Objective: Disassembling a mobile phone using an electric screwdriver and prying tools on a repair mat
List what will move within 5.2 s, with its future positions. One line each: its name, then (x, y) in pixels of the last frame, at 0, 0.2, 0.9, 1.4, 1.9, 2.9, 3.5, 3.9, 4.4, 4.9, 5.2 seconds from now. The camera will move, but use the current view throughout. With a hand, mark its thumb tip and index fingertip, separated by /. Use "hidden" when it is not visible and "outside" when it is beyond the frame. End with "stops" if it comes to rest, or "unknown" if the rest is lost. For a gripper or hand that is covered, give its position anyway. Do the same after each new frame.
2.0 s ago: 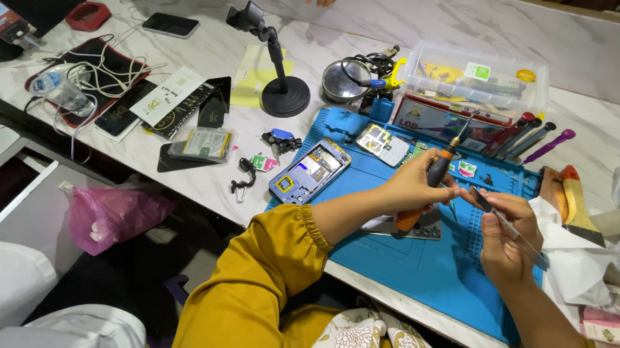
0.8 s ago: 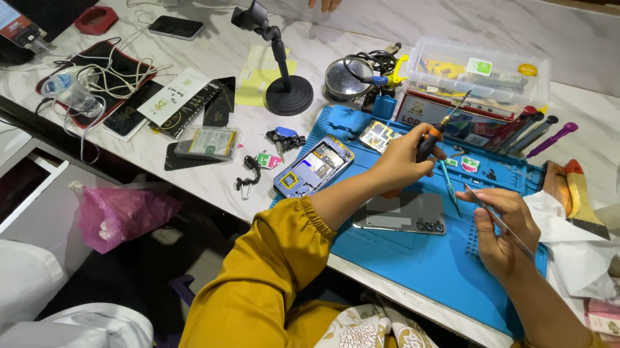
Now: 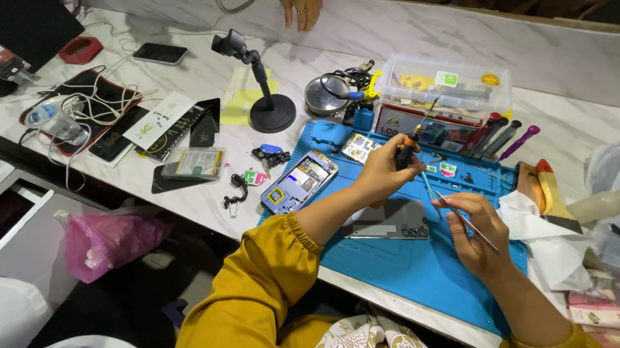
orange and black electric screwdriver: (398, 163) (396, 160) (419, 202) (419, 210) (425, 219) (436, 225) (436, 228) (430, 228) (429, 236) (427, 239) (424, 230)
flat metal prying tool: (467, 222) (466, 225) (477, 231) (482, 223) (535, 200) (560, 197) (569, 197) (558, 200) (533, 199) (516, 227) (519, 229)
left hand: (425, 166)/(416, 154) (419, 160)/(413, 153) (437, 180)/(436, 188) (443, 187)/(441, 192) (446, 199)/(443, 206) (453, 206)/(460, 220) (454, 212)/(460, 226) (455, 210)/(450, 222) (454, 223)/(451, 227) (461, 240)/(452, 228) (459, 229)/(448, 218)
right hand: (448, 214)/(448, 202) (448, 217)/(448, 204) (460, 203)/(458, 193) (465, 201)/(462, 185) (497, 189)/(500, 181) (529, 187)/(526, 183) (533, 191)/(531, 189) (520, 192)/(519, 192) (545, 187)/(523, 176) (492, 202)/(492, 187) (496, 203)/(501, 184)

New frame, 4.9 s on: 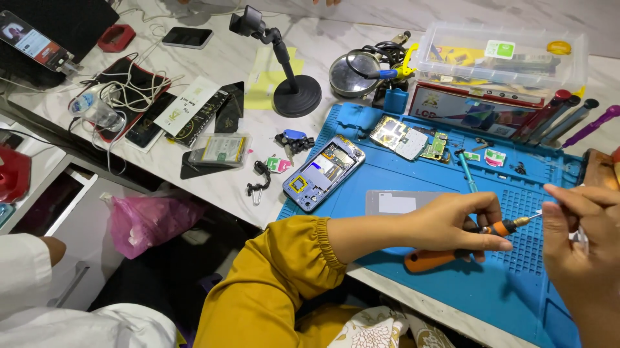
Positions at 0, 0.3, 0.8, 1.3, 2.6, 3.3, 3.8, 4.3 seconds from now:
orange and black electric screwdriver: (463, 244) (460, 233) (460, 235) (464, 233) (468, 239) (468, 239) (475, 237) (485, 247)
flat metal prying tool: (579, 235) (582, 237) (585, 238) (580, 221) (579, 230) (562, 233) outside outside
left hand: (506, 249)/(495, 233) (503, 236)/(491, 221) (505, 240)/(491, 225) (506, 236)/(490, 224) (507, 234)/(499, 231) (506, 229)/(496, 227) (510, 241)/(502, 228) (518, 268)/(506, 242)
right hand: (549, 204)/(551, 186) (554, 204)/(562, 182) (556, 205)/(565, 194) (568, 193)/(569, 202) (563, 198)/(559, 206) (553, 205)/(550, 213) (610, 216)/(611, 199) (597, 246)/(565, 250)

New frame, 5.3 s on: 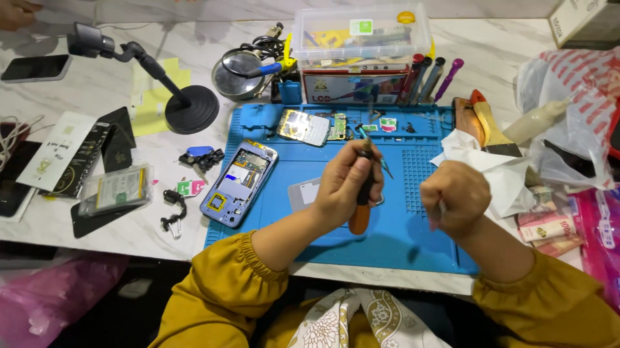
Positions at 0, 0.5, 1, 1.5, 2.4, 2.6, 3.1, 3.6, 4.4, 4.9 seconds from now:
orange and black electric screwdriver: (363, 186) (366, 190) (368, 196) (371, 197) (384, 223) (385, 226) (382, 226) (381, 228) (379, 227) (379, 223)
flat metal prying tool: (438, 207) (422, 174) (427, 174) (430, 178) (446, 158) (437, 156) (412, 171) (400, 192) (388, 199) (414, 168)
left hand: (364, 158)/(379, 157) (374, 163)/(389, 163) (383, 167)/(395, 169) (385, 169)/(397, 170) (395, 190)/(402, 195) (393, 192)/(401, 201) (389, 189)/(398, 200) (394, 200)/(399, 201) (395, 206)/(400, 203) (393, 198)/(398, 199)
right hand: (415, 194)/(422, 209) (401, 155)/(400, 158) (413, 151)/(403, 156) (408, 158)/(401, 163) (440, 141)/(417, 151) (426, 148)/(407, 150) (399, 172)/(392, 169) (396, 180)/(394, 182) (388, 175)/(392, 186) (397, 168)/(393, 169)

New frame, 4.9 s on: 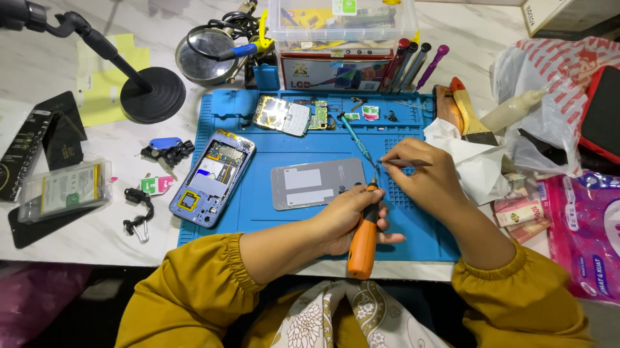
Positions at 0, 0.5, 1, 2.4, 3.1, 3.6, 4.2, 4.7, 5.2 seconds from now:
orange and black electric screwdriver: (368, 219) (368, 220) (372, 235) (367, 229) (359, 214) (349, 197) stops
flat metal prying tool: (405, 162) (387, 187) (398, 166) (391, 172) (423, 153) (422, 163) (424, 182) (399, 192) (399, 193)
left hand: (383, 193)/(387, 194) (381, 194)/(386, 196) (388, 209)/(393, 210) (382, 203)/(388, 203) (377, 189)/(379, 179) (376, 177)/(361, 159) (375, 176)/(365, 162) (374, 179)/(364, 162) (376, 181)/(368, 163)
right hand: (386, 162)/(383, 164) (385, 170)/(381, 179) (387, 159)/(387, 164) (393, 163)/(389, 174) (387, 154)/(391, 151) (387, 171)/(392, 164) (391, 170)/(387, 167) (378, 182)/(379, 178) (380, 182)/(380, 180)

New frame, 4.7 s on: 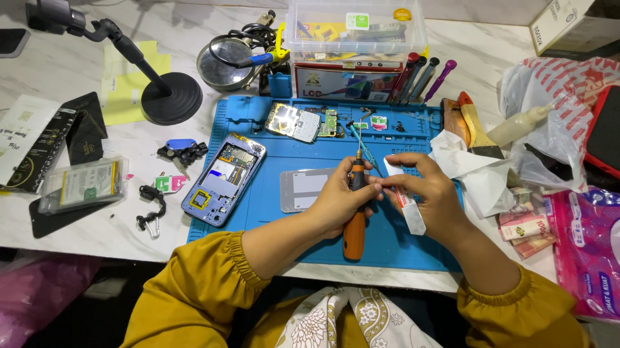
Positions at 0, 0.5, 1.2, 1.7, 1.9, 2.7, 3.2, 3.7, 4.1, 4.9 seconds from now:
orange and black electric screwdriver: (356, 203) (357, 203) (357, 203) (358, 204) (358, 204) (358, 204) (358, 205) (359, 206) (360, 207) (364, 218)
flat metal prying tool: (404, 198) (405, 201) (409, 202) (410, 202) (408, 203) (409, 205) (411, 208) (412, 207) (405, 202) (444, 172)
left hand: (379, 186)/(371, 169) (382, 187)/(374, 169) (384, 188)/(374, 170) (384, 190)/(375, 171) (384, 189)/(376, 172) (382, 190)/(376, 172) (380, 190)/(376, 173) (381, 191)/(375, 177) (381, 191)/(375, 177) (388, 200)/(385, 190)
right hand: (384, 188)/(384, 184) (385, 189)/(385, 186) (387, 187)/(387, 187) (387, 186)/(386, 188) (386, 188)/(386, 188) (385, 188)/(386, 188) (385, 190)/(385, 194) (384, 193)/(385, 195) (385, 189)/(387, 189) (415, 163)/(422, 159)

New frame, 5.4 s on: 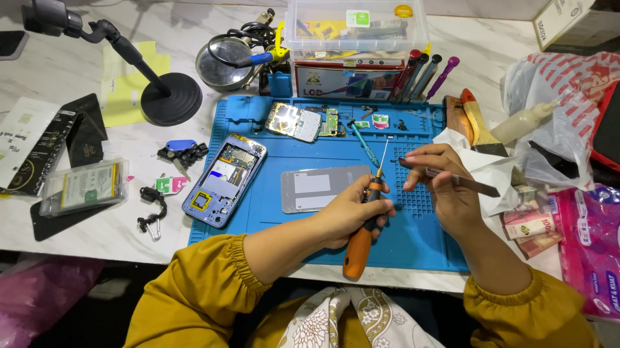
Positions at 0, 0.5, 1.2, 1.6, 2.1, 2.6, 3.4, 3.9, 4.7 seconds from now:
orange and black electric screwdriver: (366, 221) (368, 230) (368, 233) (367, 227) (360, 188) (369, 182) (420, 147) (431, 150) (394, 183)
flat metal prying tool: (450, 178) (447, 164) (413, 132) (413, 141) stops
gray phone back cover: (325, 189) (325, 189) (325, 189) (325, 189) (325, 189) (325, 189) (335, 195) (342, 182) (343, 175)
left hand: (392, 204)/(390, 193) (397, 217)/(396, 206) (396, 222)/(397, 209) (386, 196)/(392, 198) (351, 158)/(355, 155) (348, 139)/(367, 138) (339, 211)/(349, 161) (347, 153)/(346, 143) (345, 138)/(350, 130)
right hand: (450, 174)/(410, 158) (434, 152)/(422, 152) (425, 156)/(416, 132) (430, 156)/(446, 118) (380, 209)/(377, 159) (386, 226)/(368, 172) (410, 193)/(410, 146) (412, 193)/(422, 152) (383, 192)/(388, 190)

